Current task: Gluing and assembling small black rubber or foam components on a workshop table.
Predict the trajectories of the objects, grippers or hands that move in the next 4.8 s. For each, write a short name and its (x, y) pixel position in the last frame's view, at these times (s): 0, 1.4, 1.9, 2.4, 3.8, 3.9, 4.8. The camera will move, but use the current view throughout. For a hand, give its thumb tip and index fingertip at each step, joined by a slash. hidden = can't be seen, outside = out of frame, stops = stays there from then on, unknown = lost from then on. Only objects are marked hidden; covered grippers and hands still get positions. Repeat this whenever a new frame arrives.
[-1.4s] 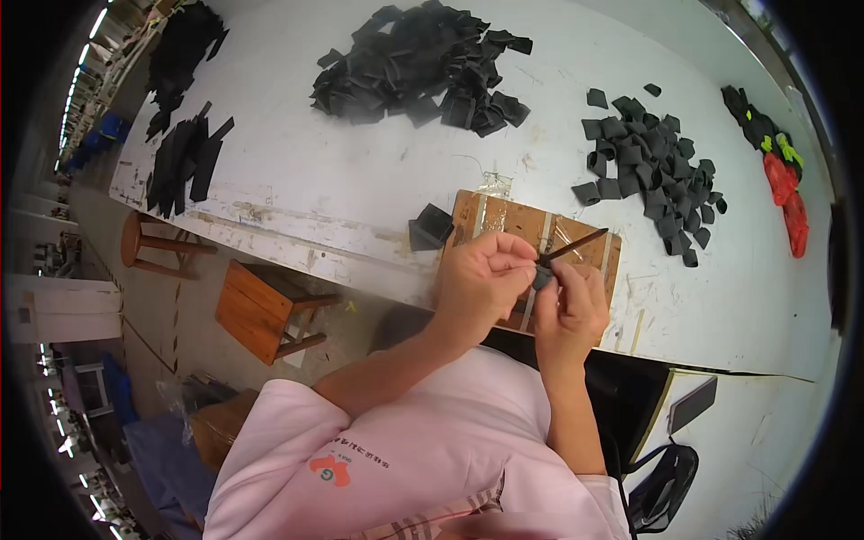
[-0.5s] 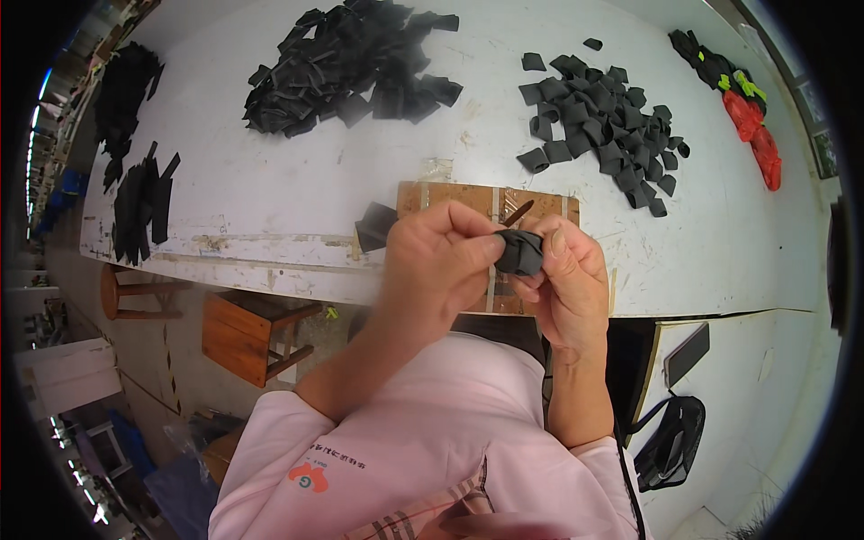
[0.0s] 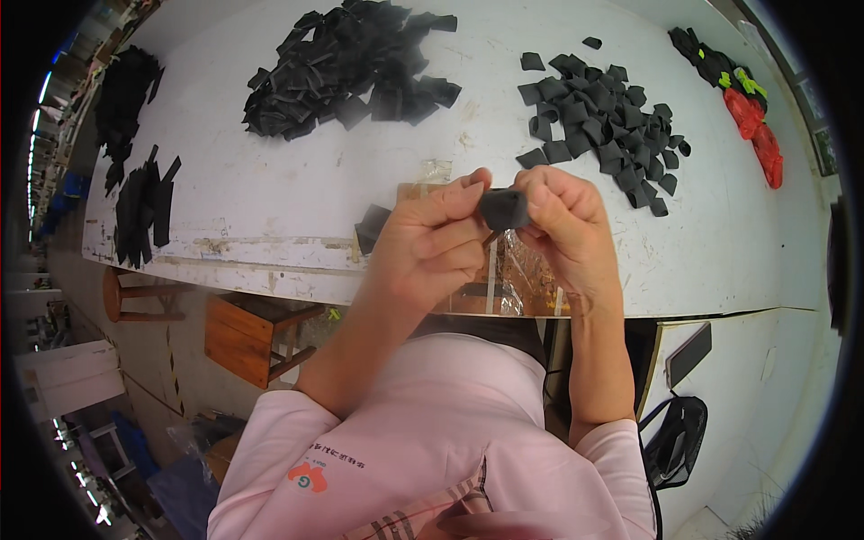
black fabric sleeve piece: (502, 208) (484, 200) (495, 213) (627, 97) hidden hidden hidden
black fabric sleeve piece: (377, 221) hidden hidden (384, 217) (465, 284) (460, 265) (482, 256)
left hand: (472, 192)/(484, 181) (428, 181)/(451, 168) (504, 212)/(513, 193) (384, 216)/(375, 207) (452, 274)/(454, 272) (448, 266)/(444, 264) (477, 271)/(476, 268)
right hand: (533, 182)/(525, 216) (512, 229)/(518, 208) (525, 239)/(530, 223) (622, 141)/(594, 145) (463, 273)/(469, 262) (477, 269)/(491, 256) (487, 282)/(495, 270)

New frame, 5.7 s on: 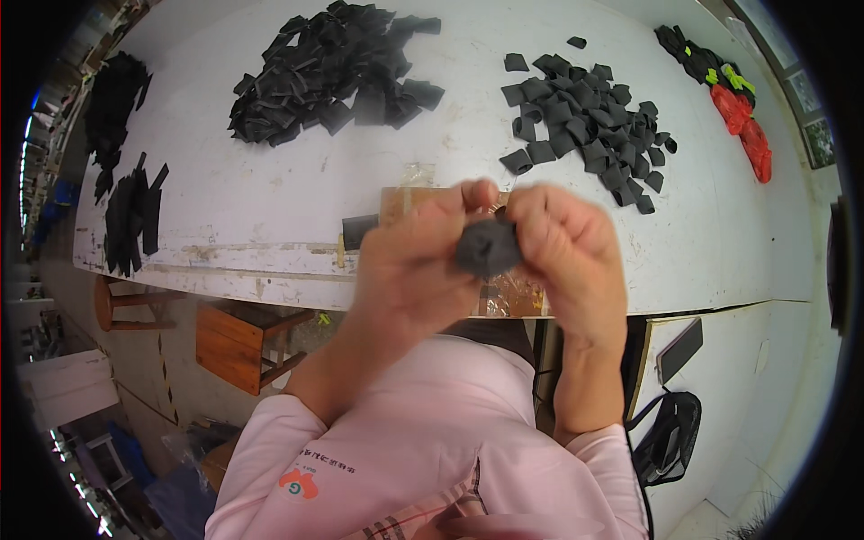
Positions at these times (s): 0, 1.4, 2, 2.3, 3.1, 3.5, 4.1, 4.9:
black fabric sleeve piece: (487, 248) (488, 220) (469, 221) (485, 225) (610, 171) hidden hidden hidden
black fabric sleeve piece: (359, 232) (359, 232) (359, 232) (359, 232) (397, 251) (412, 258) (457, 273) (477, 261)
left hand: (457, 225)/(488, 195) (463, 214)/(461, 197) (469, 221)/(467, 195) (480, 218)/(480, 205) (394, 206)/(378, 185) (389, 247)/(388, 242) (444, 265)/(444, 268) (458, 263)/(458, 246)
right hand: (527, 201)/(517, 239) (492, 239)/(509, 207) (494, 230)/(496, 213) (500, 232)/(504, 216) (605, 171)/(579, 173) (433, 278)/(446, 267) (462, 286)/(466, 264) (498, 264)/(492, 265)

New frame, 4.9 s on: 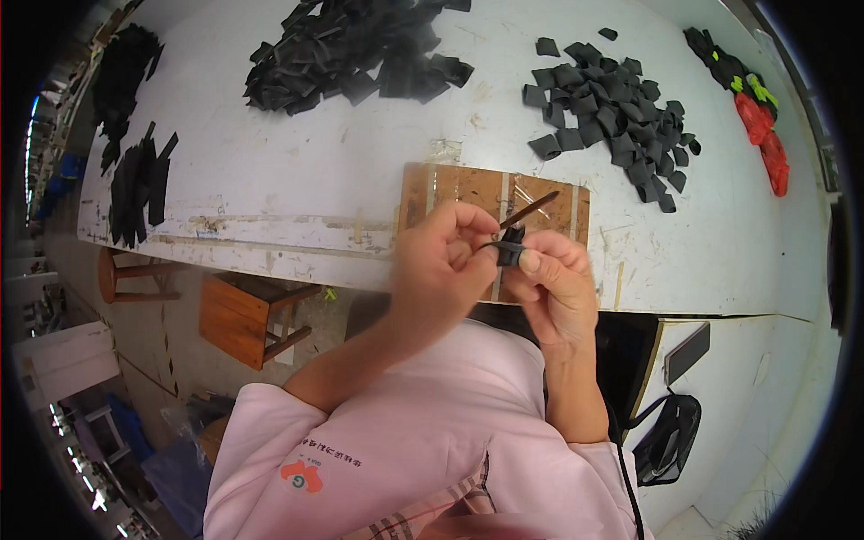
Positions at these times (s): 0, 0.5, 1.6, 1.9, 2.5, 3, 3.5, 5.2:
black fabric sleeve piece: (509, 248) (523, 195) (526, 211) (539, 213) (516, 202) (514, 202) (525, 207) hidden
left hand: (488, 248)/(489, 231) (487, 171)/(510, 152) (500, 207)/(503, 169) (523, 201)/(546, 182) (503, 188)/(516, 161) (507, 203)/(523, 190) (520, 205)/(522, 198) (399, 186)/(404, 177)
right hand: (530, 253)/(523, 253) (553, 161)/(543, 197) (544, 200)/(557, 195) (510, 236)/(551, 195) (523, 220)/(536, 211) (524, 213)/(523, 200) (525, 215)/(531, 210) (559, 193)/(557, 200)

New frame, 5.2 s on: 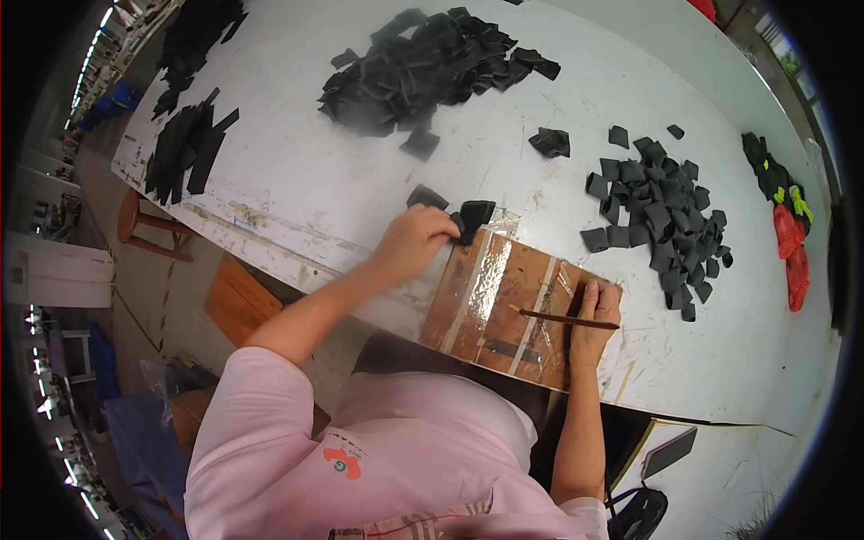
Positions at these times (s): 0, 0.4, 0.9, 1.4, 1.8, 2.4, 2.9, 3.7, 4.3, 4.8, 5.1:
bunch of black fabric pieces: (456, 220) (439, 253) stops
black fabric sleeve piece: hidden hidden hidden hidden hidden hidden (524, 371) (519, 350) (522, 352) (530, 346) (540, 334)
left hand: (447, 239)/(455, 231) (429, 193)/(438, 181) (418, 161)/(425, 157) (538, 132)/(544, 127) (551, 156)/(550, 151) (433, 238)/(451, 232) (504, 365)/(514, 338) (515, 368)/(511, 367) (509, 348)/(512, 336) (516, 351)/(515, 349) (518, 338)/(520, 329)
right hand: (594, 285)/(590, 290) (594, 285)/(590, 288) (593, 284)/(589, 289) (592, 284)/(586, 290) (593, 284)/(588, 292) (603, 290)/(598, 290) (541, 353)/(526, 351) (525, 370)/(534, 366) (529, 358)/(536, 358) (532, 361)/(538, 359) (538, 345)/(544, 342)

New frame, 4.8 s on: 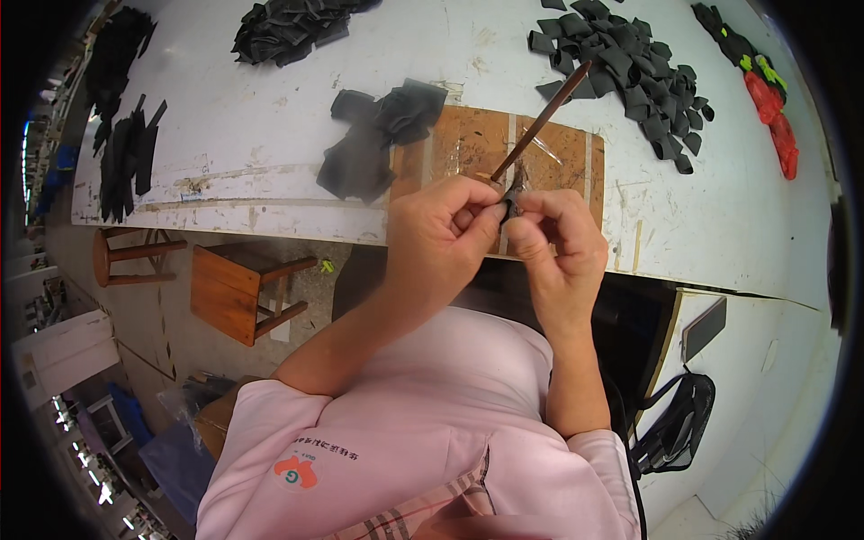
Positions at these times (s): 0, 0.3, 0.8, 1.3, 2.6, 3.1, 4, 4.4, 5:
black fabric sleeve piece: (510, 198) (517, 180) (528, 176) (544, 114) (525, 84) (517, 94) (525, 90) (544, 106) (556, 110)
left hand: (495, 210)/(493, 207) (490, 187)/(490, 176) (495, 154)/(500, 127) (509, 93)/(536, 71) (462, 65)/(478, 43) (479, 86)/(492, 70) (500, 87)/(514, 53) (524, 97)/(541, 76) (510, 123)/(529, 123)
right hand: (519, 218)/(525, 213) (521, 198)/(525, 190) (563, 163)/(552, 193) (575, 68)/(565, 110) (553, 122)/(570, 88) (541, 122)/(545, 95) (544, 126)/(563, 104) (545, 127)/(560, 110) (565, 115)/(578, 125)

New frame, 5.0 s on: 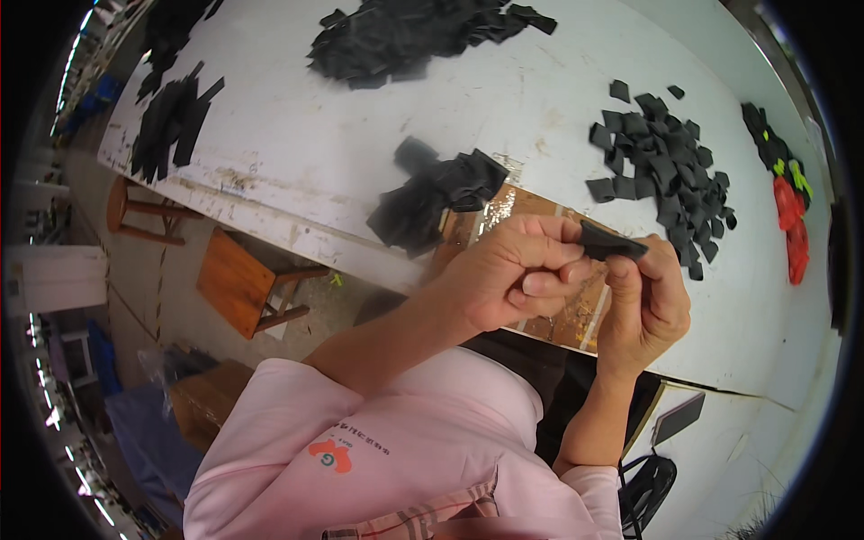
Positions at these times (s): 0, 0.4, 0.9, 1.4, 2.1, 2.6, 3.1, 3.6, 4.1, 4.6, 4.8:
black fabric sleeve piece: (610, 243) (716, 130) hidden hidden hidden hidden hidden hidden hidden hidden hidden
black fabric sleeve piece: (414, 155) (404, 149) (520, 281) (541, 339) (537, 331) (553, 297) (551, 298) (554, 276) (581, 288) (597, 238) (605, 243)
left hand: (570, 243)/(585, 248) (399, 145)/(386, 125) (510, 290)/(518, 253) (539, 328)/(539, 320) (521, 325)/(524, 316) (535, 305)/(534, 299) (532, 293)/(536, 287) (537, 276)/(538, 262) (554, 262)/(563, 243) (569, 207)/(585, 205) (578, 218)/(591, 201)
right hand: (616, 250)/(623, 259) (711, 235)/(693, 219) (542, 285)/(543, 276) (565, 312)/(558, 314) (552, 308)/(552, 309) (551, 311)/(570, 297) (567, 302)/(573, 298) (558, 289)/(566, 288) (612, 280)/(590, 295) (628, 222)/(602, 244) (625, 221)/(603, 249)

